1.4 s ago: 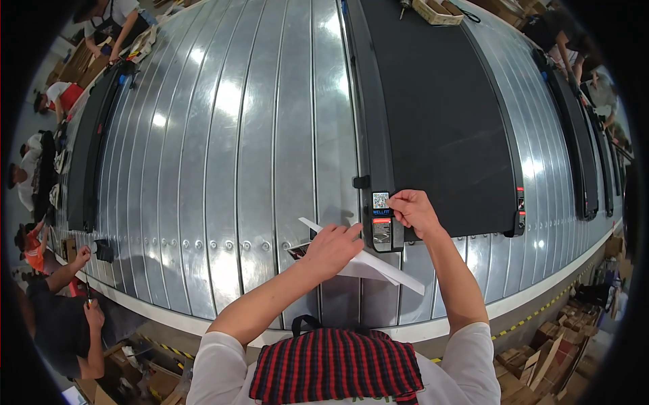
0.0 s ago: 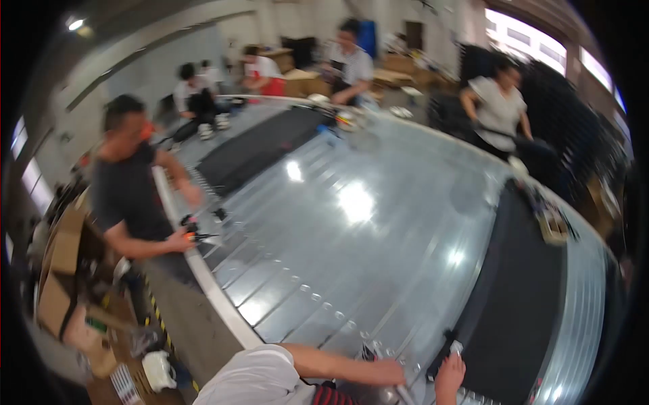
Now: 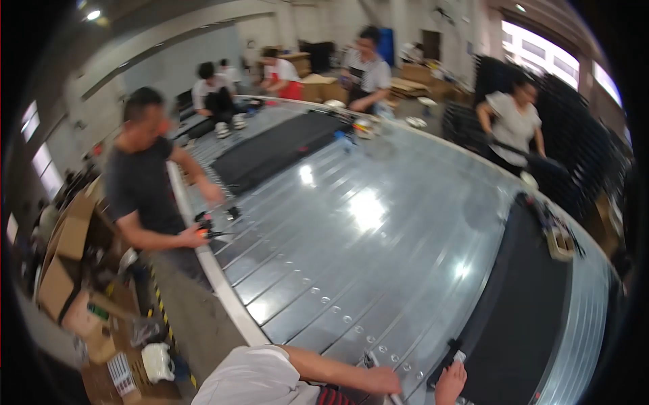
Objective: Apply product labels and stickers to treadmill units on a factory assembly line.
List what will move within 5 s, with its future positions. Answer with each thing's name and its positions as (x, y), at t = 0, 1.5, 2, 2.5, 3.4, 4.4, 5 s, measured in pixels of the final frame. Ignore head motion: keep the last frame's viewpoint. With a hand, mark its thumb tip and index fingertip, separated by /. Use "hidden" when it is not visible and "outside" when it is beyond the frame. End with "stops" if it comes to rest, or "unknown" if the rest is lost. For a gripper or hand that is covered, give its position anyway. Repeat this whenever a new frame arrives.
white backing sheet with QR labels: (383, 381) hidden (203, 324) (226, 298) (259, 262) (245, 259) (241, 259)
strip of red and black labels: (369, 360) hidden hidden hidden (252, 265) (237, 266) (233, 264)
left hand: (388, 393)/(389, 390) (201, 377)/(205, 373) (207, 336)/(213, 334) (222, 318)/(224, 316) (247, 262)/(250, 261) (230, 266)/(232, 266) (226, 265)/(228, 265)
right hand: (445, 370)/(457, 361) (328, 362)/(339, 355) (317, 362)/(330, 357) (299, 352)/(307, 345) (279, 317)/(278, 323) (294, 305)/(289, 311) (289, 303)/(285, 311)

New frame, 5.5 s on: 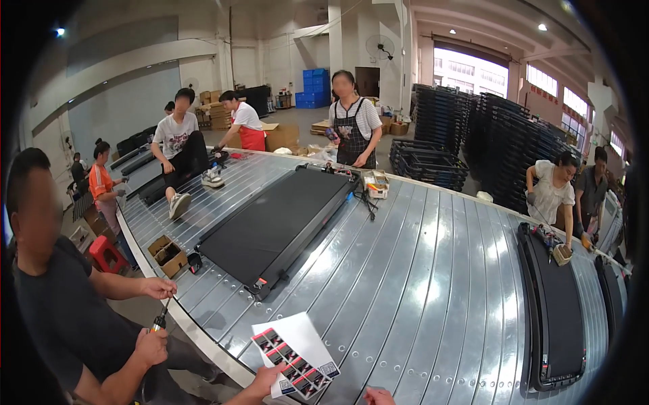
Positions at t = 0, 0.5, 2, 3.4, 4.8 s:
white backing sheet with QR labels: (296, 352) (339, 381) (424, 352) (442, 386) outside
strip of red and black labels: (290, 362) (316, 389) (408, 372) (413, 402) hidden
left hand: (282, 365)/(284, 364) (312, 402)/(313, 397) (399, 377)/(398, 370) (407, 403)/(408, 393) outside
right hand: (370, 388)/(367, 398) (360, 391)/(356, 395) (422, 395)/(425, 381) outside (394, 403)/outside

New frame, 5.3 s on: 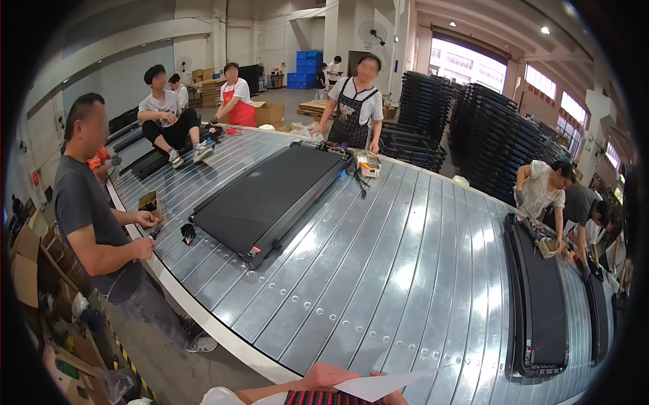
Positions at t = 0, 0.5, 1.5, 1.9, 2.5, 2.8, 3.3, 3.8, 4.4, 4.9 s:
white backing sheet with QR labels: (380, 385) (373, 383) (357, 395) (331, 393) (291, 385) (267, 311) (246, 255) (245, 259) (240, 237) (237, 238)
strip of red and black labels: hidden hidden hidden hidden hidden (243, 320) (230, 270) (232, 276) (231, 279) (226, 271)
left hand: (348, 386)/(357, 375) (337, 384)/(347, 372) (318, 400)/(329, 388) outside/(327, 399) (245, 367)/(255, 361) (234, 318)/(241, 315) (224, 263)/(232, 266) (227, 264)/(234, 265) (226, 250)/(232, 248) (218, 246)/(226, 246)
right hand: (372, 374)/(371, 378) (366, 374)/(363, 378) (358, 379)/(352, 387) (363, 378)/(356, 381) (323, 401)/(315, 402) (310, 385)/(295, 386) (281, 306)/(283, 302) (242, 289)/(246, 285) (243, 263)/(248, 273) (235, 256)/(241, 262)

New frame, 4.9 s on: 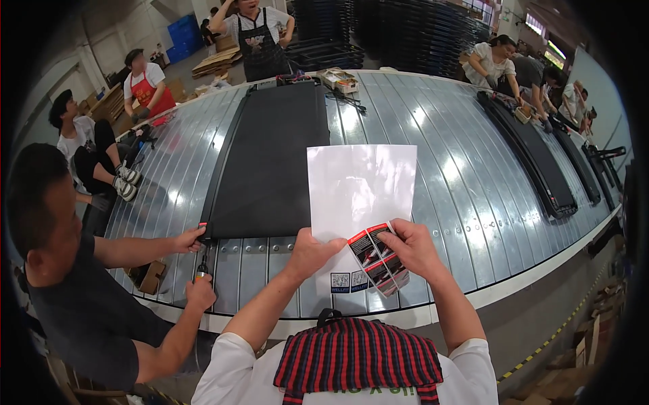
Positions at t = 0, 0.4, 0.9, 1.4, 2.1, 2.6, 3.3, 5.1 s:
white backing sheet with QR labels: (359, 215) (352, 222) (290, 246) (285, 243) (304, 240) (294, 242) (278, 227) (270, 217)
strip of red and black labels: (379, 259) (373, 262) (327, 281) (308, 268) (314, 254) (303, 260) (296, 255) (299, 249)
left hand: (344, 240)/(344, 234) (333, 250)/(335, 243) (285, 279)/(282, 262) (281, 277)/(276, 259) (304, 264)/(306, 258) (296, 263)/(298, 258) (279, 257)/(283, 254) (259, 239)/(269, 236)
right hand: (383, 235)/(386, 237) (372, 240)/(374, 238) (315, 261)/(319, 248) (305, 262)/(308, 251) (315, 266)/(316, 258) (309, 263)/(308, 260) (298, 256)/(296, 256) (303, 245)/(330, 211)

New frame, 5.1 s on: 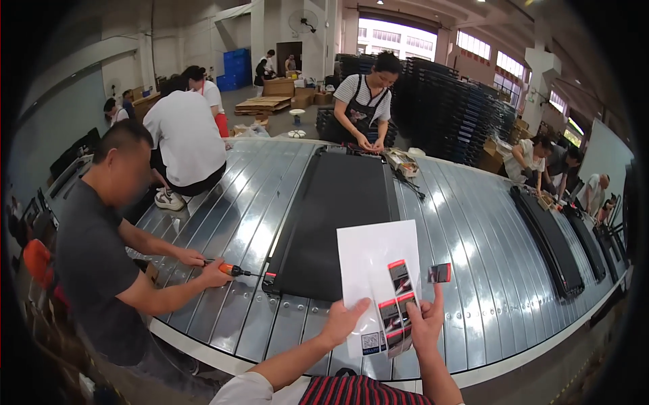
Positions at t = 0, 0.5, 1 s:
white backing sheet with QR labels: (378, 281) (403, 300) (394, 341)
strip of red and black labels: (399, 312) (391, 308) (389, 341)
single red and black sticker: (440, 273) (494, 260) (453, 284)
left hand: (367, 300)/(370, 298) (374, 325)/(378, 317) (367, 342)/(372, 337)
right hand: (406, 309)/(429, 284) (457, 283)/(484, 267) (457, 292)/(454, 288)

